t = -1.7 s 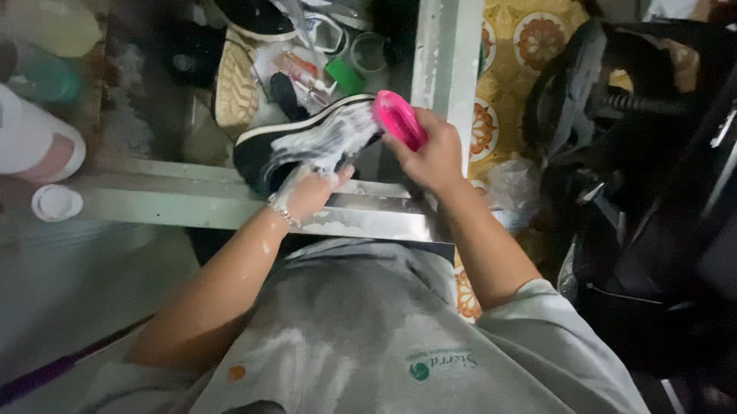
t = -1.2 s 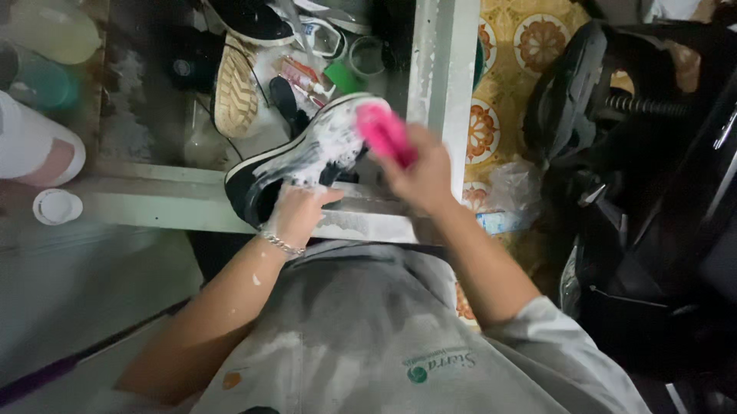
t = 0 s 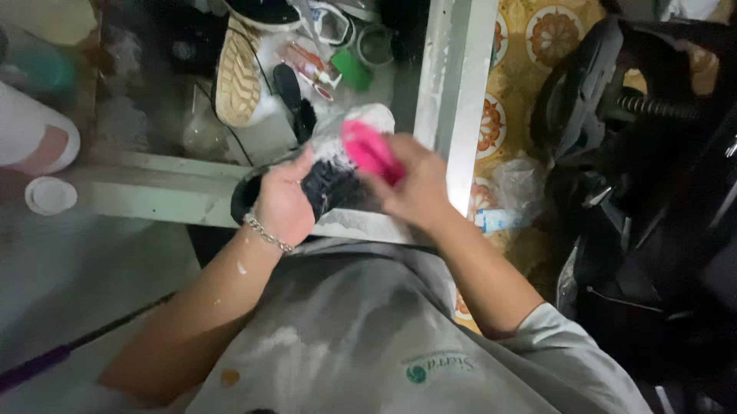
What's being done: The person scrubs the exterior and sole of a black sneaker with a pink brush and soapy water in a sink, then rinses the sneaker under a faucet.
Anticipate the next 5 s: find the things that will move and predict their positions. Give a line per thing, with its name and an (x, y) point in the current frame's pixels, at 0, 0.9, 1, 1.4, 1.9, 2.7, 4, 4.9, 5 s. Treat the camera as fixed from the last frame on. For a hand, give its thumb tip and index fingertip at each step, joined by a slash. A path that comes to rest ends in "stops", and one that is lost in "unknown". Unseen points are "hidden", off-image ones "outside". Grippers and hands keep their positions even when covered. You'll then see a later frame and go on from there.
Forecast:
black sneaker with white sole: (317, 170) (317, 169) (318, 173) (314, 174) (316, 172) (317, 166) (281, 59) (287, 13) (293, 5)
pink scrub brush: (371, 152) (372, 157) (391, 139) (388, 132) (409, 135) (401, 151) (406, 142) stops
left hand: (314, 140)/(328, 141) (313, 143)/(328, 147) (316, 147)/(333, 152) (321, 149)/(337, 153) (324, 150)/(333, 149) (316, 137)/(327, 146) (281, 45)/(276, 55) outside outside
right hand: (366, 167)/(383, 152) (370, 172)/(378, 155) (378, 170)/(382, 154) (388, 161)/(389, 139) (390, 169)/(397, 153) (388, 178)/(394, 159) (399, 163)/(409, 136) stops

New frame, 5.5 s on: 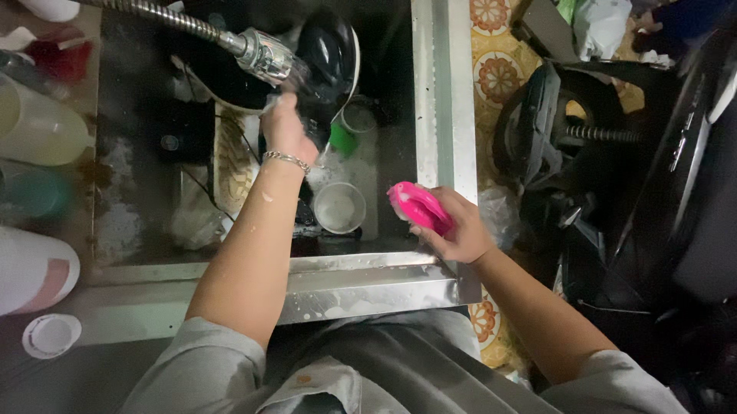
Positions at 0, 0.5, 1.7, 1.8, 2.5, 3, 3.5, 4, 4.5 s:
black sneaker with white sole: (317, 86) (331, 135) (352, 243) (352, 246) (359, 248) (340, 238) (346, 245) stops
pink scrub brush: (419, 208) (420, 205) (442, 188) (441, 185) (455, 192) (446, 227) (442, 227) (437, 237) (428, 255)
left hand: (298, 98)/(298, 95) (326, 108)/(307, 125) (355, 231)/(357, 225) (364, 239)/(368, 225) (369, 260)/(375, 236) (368, 269)/(368, 250) (397, 276)/(383, 266) (383, 281)/(379, 268) (388, 283)/(383, 267)
right hand: (413, 228)/(420, 203) (415, 225)/(420, 200) (417, 211)/(446, 171) (418, 213)/(445, 168) (430, 219)/(450, 173) (431, 244)/(450, 212) (423, 249)/(437, 231) (422, 258)/(435, 249) (419, 270)/(434, 259)

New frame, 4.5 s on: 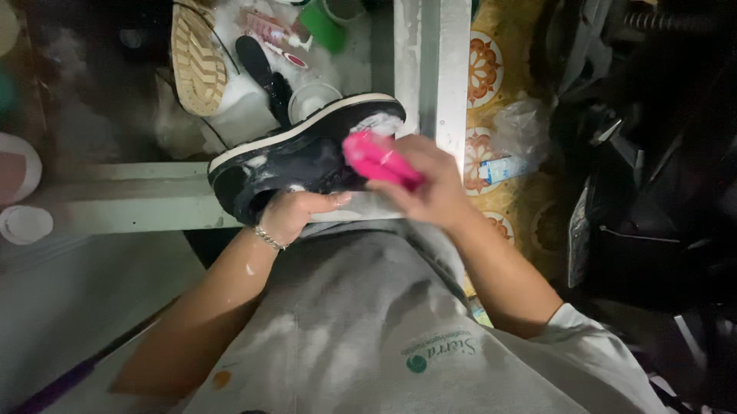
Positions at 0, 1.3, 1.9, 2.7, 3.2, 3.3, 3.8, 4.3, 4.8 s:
pink scrub brush: (382, 160) (376, 159) (371, 172) (371, 158) (384, 152) (391, 152) (380, 161) (377, 164) (399, 150)
left hand: (348, 192)/(349, 176) (353, 199)/(352, 193) (362, 196)/(356, 186) (329, 195)/(332, 197) (324, 195)/(331, 199) (320, 197)/(330, 193) (304, 166)/(313, 159) (301, 157)/(315, 145) (294, 164)/(303, 148)
right hand: (370, 176)/(391, 165) (365, 171)/(388, 165) (357, 180)/(381, 172) (361, 167)/(386, 159) (366, 163)/(388, 155) (371, 168)/(393, 156) (364, 174)/(384, 164) (370, 177)/(388, 167) (387, 170)/(402, 153)

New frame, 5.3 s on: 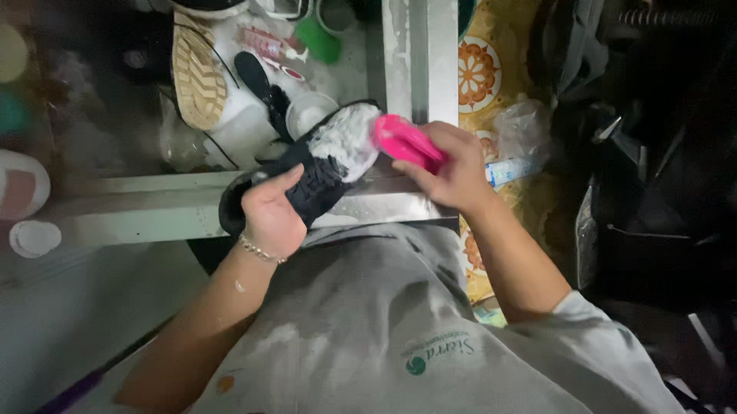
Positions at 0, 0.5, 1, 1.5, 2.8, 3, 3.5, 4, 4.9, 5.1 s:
black sneaker with white sole: (305, 173) (307, 179) (305, 179) (307, 179) (293, 170) (295, 172) (256, 152) (223, 75) (223, 21) (232, 12)
pink scrub brush: (408, 143) (394, 170) (364, 183) (373, 166) (391, 140) (358, 160) (383, 113) (327, 83) (324, 66) (324, 66)
left hand: (294, 173)/(305, 160) (295, 171)/(308, 158) (296, 168)/(317, 157) (298, 182)/(313, 151) (313, 214)/(323, 216) (315, 210)/(328, 215) (280, 183)/(293, 185) (243, 102)/(236, 101) outside/(214, 20) outside/(229, 1)
right hand: (389, 177)/(397, 159) (382, 196)/(389, 175) (364, 194)/(373, 175) (370, 174)/(384, 157) (370, 171)/(378, 144) (353, 182)/(355, 149) (369, 132)/(376, 103) (331, 87)/(330, 62) outside outside

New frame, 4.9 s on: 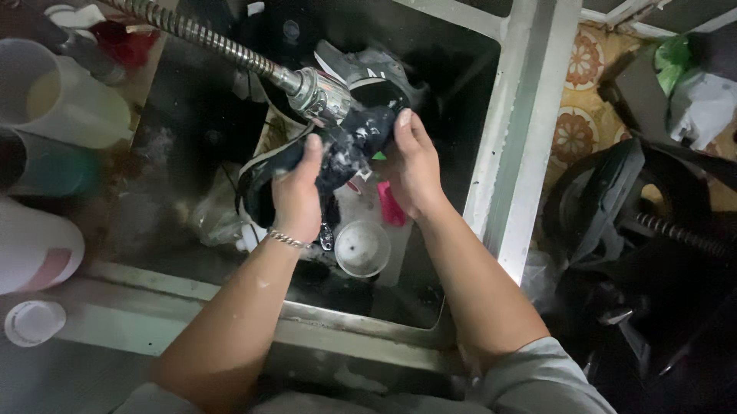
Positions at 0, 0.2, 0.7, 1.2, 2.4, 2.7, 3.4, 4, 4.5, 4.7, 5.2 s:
black sneaker with white sole: (325, 154) (336, 149) (372, 130) (411, 131) (395, 107) (393, 117) (413, 103) (438, 174) (615, 229) (595, 232) (501, 153)
left hand: (319, 139)/(315, 147) (344, 131)/(336, 139) (379, 128)/(376, 114) (417, 162)/(416, 161) (392, 117)/(378, 118) (388, 135)/(365, 141) (408, 141)/(366, 150) (388, 184)/(378, 175) (563, 231)/(563, 169) (544, 221)/(551, 146) (558, 222)/(559, 144)
right hand: (404, 114)/(384, 110) (418, 112)/(400, 107) (446, 83)/(444, 97) (514, 124)/(503, 99) (384, 110)/(405, 96) (382, 93)/(404, 109) (402, 109)/(446, 94) (479, 247)/(526, 171) (646, 301)/(617, 248) (617, 255)/(601, 239) (493, 163)/(508, 161)

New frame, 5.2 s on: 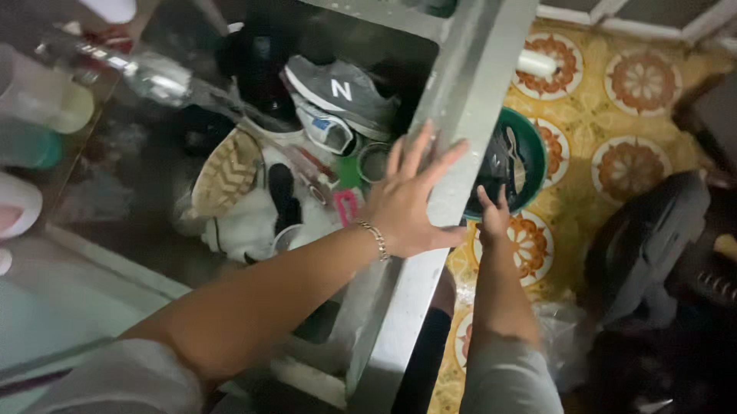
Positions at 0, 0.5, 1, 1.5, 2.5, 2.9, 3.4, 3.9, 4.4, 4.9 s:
pink scrub brush: (347, 207) (347, 207) (347, 207) (347, 207) (347, 207) (347, 207) (347, 207) (347, 207) (323, 221) (291, 240)
black sneaker with tan sole: (226, 173) (226, 173) (226, 155) (250, 163) (354, 168) (304, 174) (330, 163) (272, 164) (266, 171) (263, 164)
left hand: (463, 236)/(464, 142) (448, 191)/(463, 144) (229, 190)/(206, 169) (259, 182)/(243, 170) (251, 247)/(249, 209) (216, 179)/(214, 169) (213, 134)/(199, 131) (203, 133)/(182, 164) (210, 152)/(178, 170) (214, 162)/(202, 168)
right hand: (479, 181)/(505, 182) (446, 259)/(464, 242) (315, 273)/(319, 267) (298, 258)/(310, 249) (293, 193)/(353, 152) (254, 218)/(302, 163) (282, 201)/(337, 149) (302, 206)/(321, 155) (316, 195)/(349, 172) (283, 248)/(295, 228)

